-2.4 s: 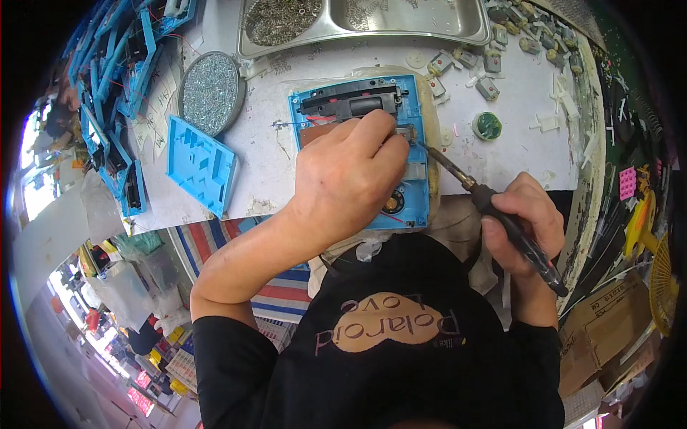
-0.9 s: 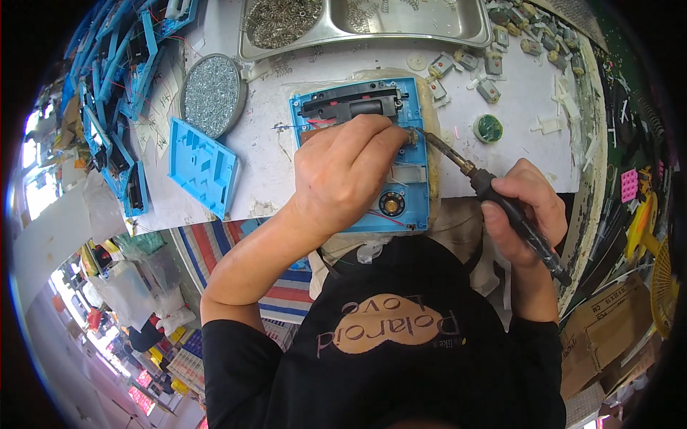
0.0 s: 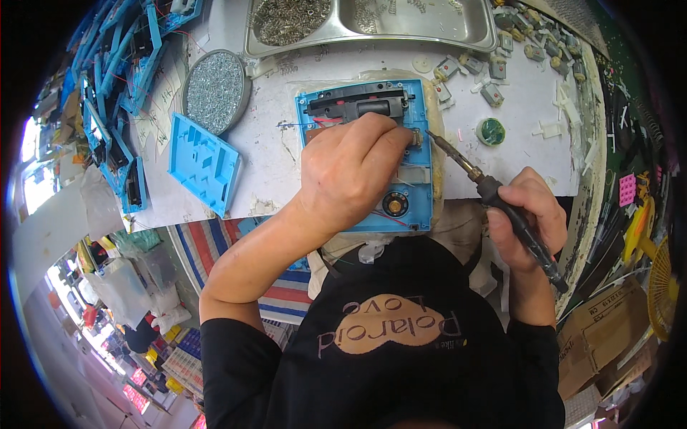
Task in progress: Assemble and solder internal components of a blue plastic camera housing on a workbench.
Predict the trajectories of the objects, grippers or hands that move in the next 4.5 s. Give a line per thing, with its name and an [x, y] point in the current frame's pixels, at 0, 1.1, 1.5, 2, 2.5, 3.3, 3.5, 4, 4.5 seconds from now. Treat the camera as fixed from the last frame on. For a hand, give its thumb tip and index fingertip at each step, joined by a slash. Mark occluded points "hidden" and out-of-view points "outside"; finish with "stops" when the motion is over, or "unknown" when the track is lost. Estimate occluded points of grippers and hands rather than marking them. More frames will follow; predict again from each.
black soldering iron: [498, 199] [507, 189] [515, 182] [517, 189] [516, 186] [461, 187] [456, 185] [446, 184] [444, 182]
thin blue wire: [292, 125] [312, 127] [322, 128] [353, 142] [389, 160] [369, 127] [368, 125] stops
left hand: [391, 145]/[405, 132] [304, 131]/[299, 115] [303, 142]/[299, 134] [370, 172]/[385, 154] [372, 163]/[379, 149] [359, 135]/[350, 134] [356, 135]/[349, 135] [361, 131]/[354, 132] [363, 130]/[354, 129]
right hand: [485, 209]/[503, 187] [497, 200]/[515, 175] [507, 193]/[525, 169] [504, 199]/[525, 173] [506, 197]/[525, 171] [451, 200]/[469, 172] [445, 198]/[459, 172] [435, 198]/[448, 172] [436, 192]/[436, 178]

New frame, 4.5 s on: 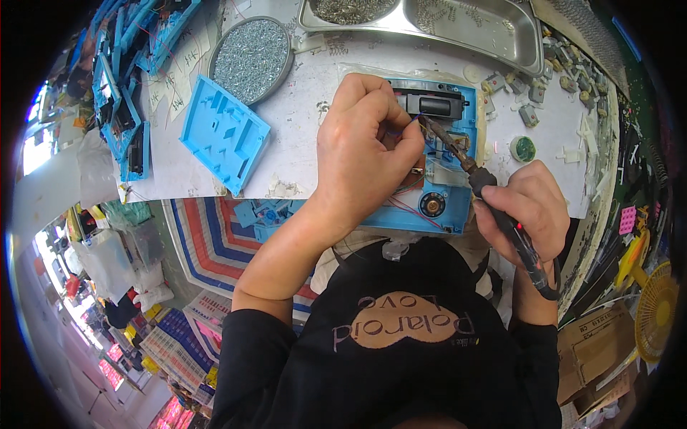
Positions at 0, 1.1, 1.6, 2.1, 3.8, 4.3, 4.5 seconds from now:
black soldering iron: [489, 190] [501, 195] [521, 189] [459, 117] [538, 178] [491, 182] [492, 181]
thin blue wire: [418, 118] [419, 120] [417, 117] [397, 108] hidden hidden hidden
left hand: [412, 126]/[404, 124] [407, 127]/[398, 126] [406, 124]/[397, 120] [395, 115]/[385, 114] [411, 128]/[405, 128] [408, 123]/[400, 127] [408, 122]/[400, 125]
right hand: [476, 197]/[489, 185] [486, 206]/[504, 190] [500, 208]/[524, 175] [438, 121]/[417, 70] [519, 190]/[537, 156] [484, 195]/[491, 170] [484, 195]/[492, 168]

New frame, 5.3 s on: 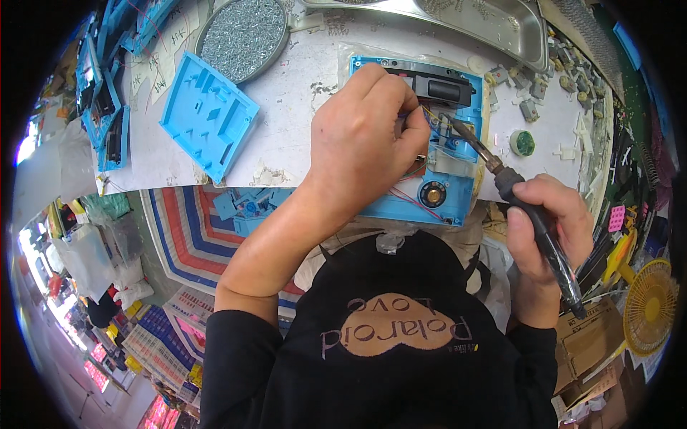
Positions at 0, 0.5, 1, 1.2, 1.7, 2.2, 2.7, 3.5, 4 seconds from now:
black soldering iron: [516, 194] [526, 195] [530, 193] [536, 194] [590, 208] [561, 189] [495, 129] [531, 238] [513, 234]
thin blue wire: hidden hidden hidden [402, 110] hidden hidden hidden [391, 102] [391, 102]
thin white wires: hidden hidden hidden hidden [442, 152] [450, 151] [458, 155] [442, 180] [435, 181]
left hand: [413, 117]/[406, 112] [411, 107]/[404, 110] [412, 109]/[404, 112] [410, 103]/[401, 104] [425, 154]/[434, 142] [435, 157]/[438, 146] [434, 155]/[431, 146] [423, 176]/[433, 169] [417, 177]/[430, 171]
right hand: [506, 212]/[520, 185] [516, 213]/[533, 188] [519, 212]/[537, 186] [524, 215]/[544, 189] [587, 224]/[600, 203] [545, 205]/[566, 177] [465, 158]/[489, 121] [533, 254]/[540, 231] [509, 242]/[513, 224]

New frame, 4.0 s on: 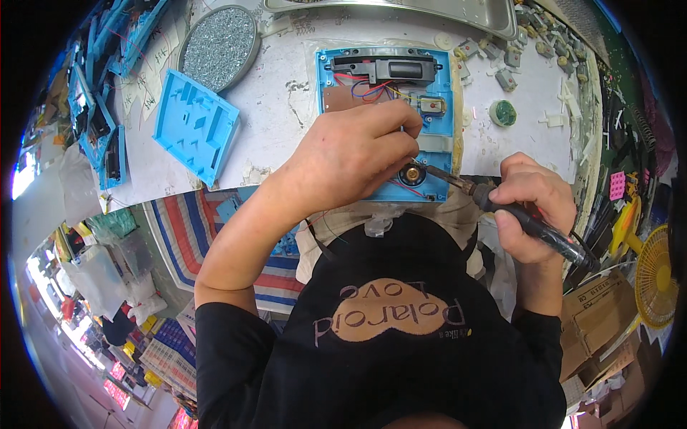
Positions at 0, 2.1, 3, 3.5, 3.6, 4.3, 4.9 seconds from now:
black soldering iron: [499, 204] [501, 204] [651, 252] hidden hidden hidden hidden
thin white wires: [413, 160] [419, 160] [404, 153] [395, 149] [395, 149] hidden hidden
left hand: [396, 159]/[407, 151] [400, 163]/[415, 151] [389, 162]/[403, 151] [367, 161]/[381, 143] [356, 160]/[368, 144] [390, 135]/[410, 117] [410, 126]/[414, 112]
right hand: [497, 213]/[497, 193] [500, 214]/[503, 194] [656, 256]/[658, 249] [649, 169]/[644, 158] [621, 171]/[620, 154] [439, 106]/[460, 110] [437, 154]/[445, 143]

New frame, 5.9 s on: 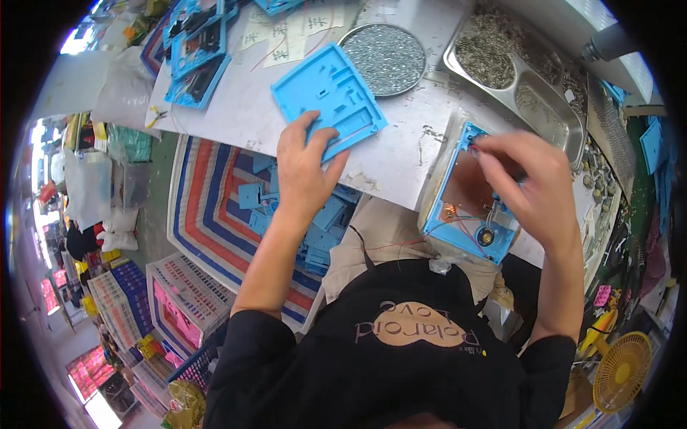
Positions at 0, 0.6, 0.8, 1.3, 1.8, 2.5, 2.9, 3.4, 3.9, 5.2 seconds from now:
blue plastic housing cover: [327, 100] [509, 138] [546, 145] [495, 197] [490, 193] stops
left hand: [334, 148]/[324, 130] [354, 50]/[388, 28] [536, 155]/[510, 69] [473, 190]/[481, 136] [469, 188]/[473, 138] [449, 197]/[449, 156] [437, 184]/[440, 159] [378, 72]/[367, 70] [458, 138]/[444, 136] [382, 79]/[361, 83]
right hand: [491, 160]/[488, 148] [560, 190]/[570, 132] [584, 192]/[596, 155] [503, 239]/[529, 201] [506, 235]/[523, 195] [498, 234]/[505, 197] [502, 239]/[504, 198] [430, 78]/[433, 72] [399, 47]/[406, 49] [539, 157]/[541, 151]

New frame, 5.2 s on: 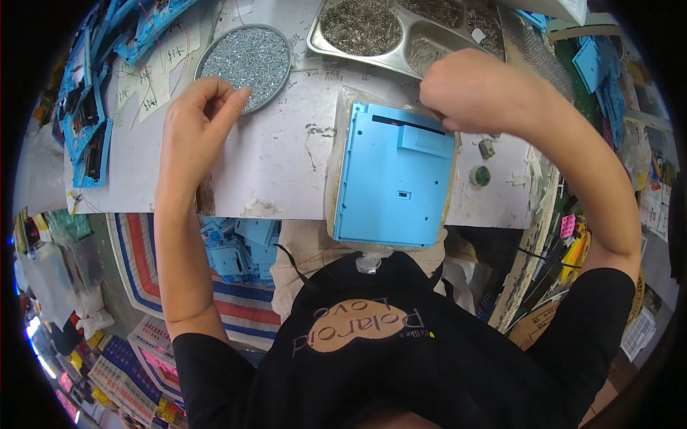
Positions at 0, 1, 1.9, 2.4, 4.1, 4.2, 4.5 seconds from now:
gray electric screwdriver: hidden hidden hidden hidden [587, 337] [577, 337] [548, 342]
left hand: [244, 93]/[227, 105] [411, 221]/[416, 210] [369, 174]/[369, 147] [232, 60]/[219, 70] [420, 242]/[415, 235] [418, 231]/[412, 224] [410, 219]/[403, 214]
right hand: [453, 114]/[455, 106] [441, 189]/[441, 174] unknown

